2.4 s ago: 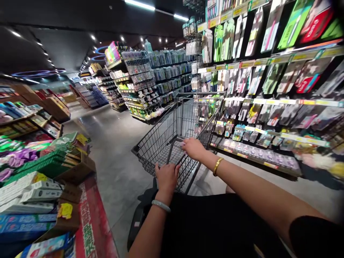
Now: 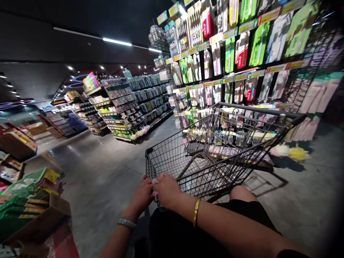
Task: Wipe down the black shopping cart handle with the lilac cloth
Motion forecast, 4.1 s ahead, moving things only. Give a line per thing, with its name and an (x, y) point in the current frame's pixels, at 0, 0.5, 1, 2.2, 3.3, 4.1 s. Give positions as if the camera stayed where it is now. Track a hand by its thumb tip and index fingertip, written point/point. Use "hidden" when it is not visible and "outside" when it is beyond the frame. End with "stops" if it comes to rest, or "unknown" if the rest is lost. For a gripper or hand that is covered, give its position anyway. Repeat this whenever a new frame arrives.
black wire shopping cart: (215, 154) (216, 153) (210, 155) (235, 153) (272, 162) (257, 158)
lilac cloth: (155, 186) (180, 170) (213, 159) (228, 158) (213, 160) (226, 162)
left hand: (159, 189)/(159, 189) (168, 176)/(165, 182) (166, 172)/(163, 176) (180, 162)/(176, 166) (198, 161)/(196, 166) (197, 165)/(194, 169)
right hand: (156, 190)/(158, 186) (180, 176)/(177, 172) (215, 168)/(206, 160) (234, 166)/(223, 159) (220, 167)/(210, 160) (231, 168)/(222, 162)

